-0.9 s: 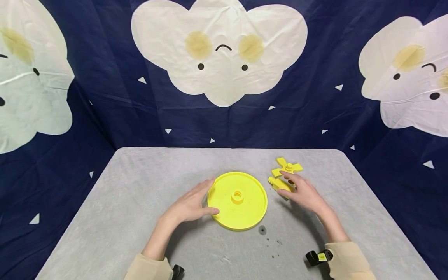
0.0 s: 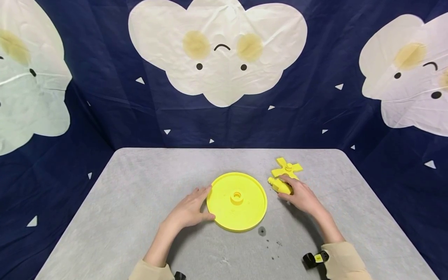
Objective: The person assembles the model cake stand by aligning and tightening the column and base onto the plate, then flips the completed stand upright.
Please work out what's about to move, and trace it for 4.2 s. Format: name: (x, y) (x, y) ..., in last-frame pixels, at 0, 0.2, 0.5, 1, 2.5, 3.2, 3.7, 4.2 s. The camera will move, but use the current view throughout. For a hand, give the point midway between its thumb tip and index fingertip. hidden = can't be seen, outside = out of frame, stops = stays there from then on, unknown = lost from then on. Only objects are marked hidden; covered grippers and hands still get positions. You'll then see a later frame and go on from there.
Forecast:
yellow threaded column: (281, 186) (281, 185) (281, 186) (281, 182) (257, 180) (246, 184) (243, 185) (241, 185)
right hand: (274, 186) (273, 185) (273, 185) (276, 182) (250, 179) (240, 183) (237, 183) (232, 184)

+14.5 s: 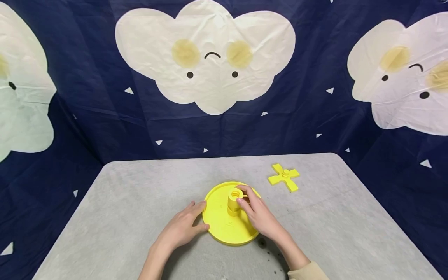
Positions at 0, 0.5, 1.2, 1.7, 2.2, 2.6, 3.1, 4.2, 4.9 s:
right hand: (230, 194) (226, 194) (227, 193) (247, 186) (268, 180) (281, 178) (286, 181) (286, 186) (288, 170)

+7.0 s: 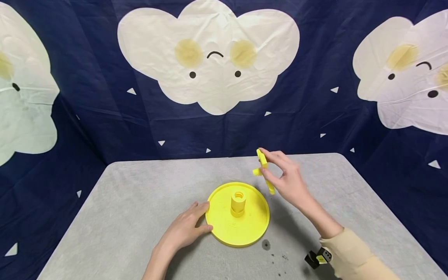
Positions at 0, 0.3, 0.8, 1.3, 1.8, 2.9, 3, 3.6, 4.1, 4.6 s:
yellow cross-shaped base: (265, 170) (254, 172) (240, 179) (237, 187) (239, 190) stops
right hand: (255, 160) (244, 167) (230, 183) (223, 194) (219, 204) (239, 183) (240, 184) (247, 191) (248, 198) (243, 205)

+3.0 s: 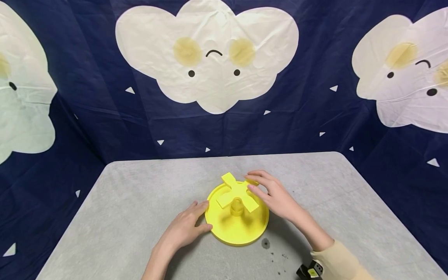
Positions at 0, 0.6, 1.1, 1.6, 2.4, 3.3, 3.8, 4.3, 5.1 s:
right hand: (240, 183) (247, 190) (247, 197) (243, 204) (243, 193) (246, 198) (246, 192) (245, 195) (245, 202)

